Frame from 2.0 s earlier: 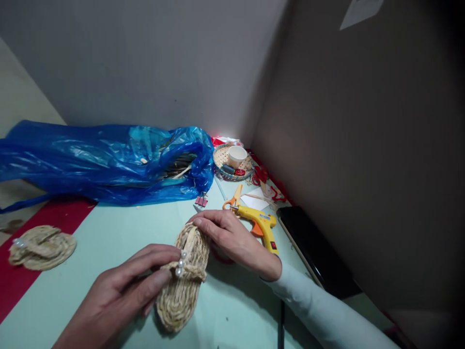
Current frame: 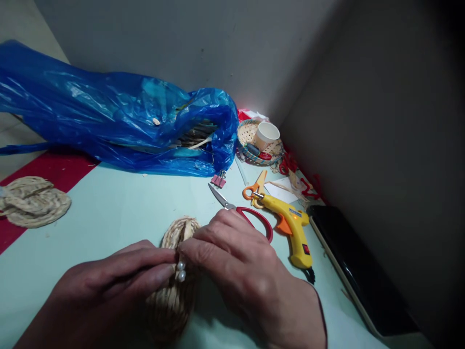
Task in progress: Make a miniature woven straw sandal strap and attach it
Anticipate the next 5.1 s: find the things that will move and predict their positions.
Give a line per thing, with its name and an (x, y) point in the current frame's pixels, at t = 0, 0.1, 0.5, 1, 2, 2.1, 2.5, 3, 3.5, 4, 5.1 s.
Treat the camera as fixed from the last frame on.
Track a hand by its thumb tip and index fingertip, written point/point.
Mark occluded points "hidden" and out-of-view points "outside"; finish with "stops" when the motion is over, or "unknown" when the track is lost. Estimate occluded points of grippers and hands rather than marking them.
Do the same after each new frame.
miniature woven straw sandal with pearls: (175, 275) (175, 274) (169, 271) (165, 267) (169, 277) (171, 279) (173, 283) (175, 274) (167, 278) (159, 326) (163, 301)
left hand: (175, 266)/(175, 263) (175, 266)/(174, 263) (167, 259)/(171, 256) (165, 255)/(171, 250) (168, 249)/(175, 258) (172, 252)/(178, 258) (174, 265)/(180, 260) (165, 252)/(171, 251) (150, 245)/(164, 242) (166, 318)/(180, 272) (170, 304)/(172, 289)
right hand: (202, 251)/(185, 263) (204, 253)/(182, 252) (197, 258)/(172, 256) (186, 274)/(168, 261) (189, 255)/(168, 256) (188, 256)/(169, 254) (179, 267)/(168, 265) (228, 224)/(209, 241) (205, 234)/(208, 256) (186, 285)/(175, 281) (188, 290)/(173, 295)

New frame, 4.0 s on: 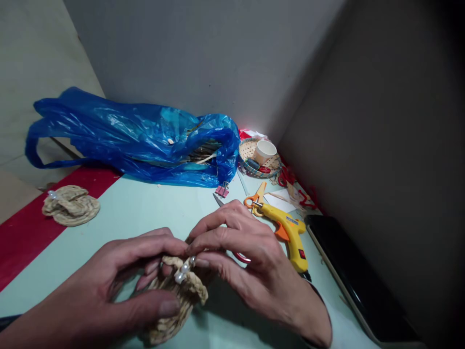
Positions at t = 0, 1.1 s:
miniature woven straw sandal with pearls: (177, 291) (179, 276)
left hand: (180, 290)/(191, 259) (182, 283)/(184, 272)
right hand: (197, 260)/(189, 258) (198, 263)/(187, 268)

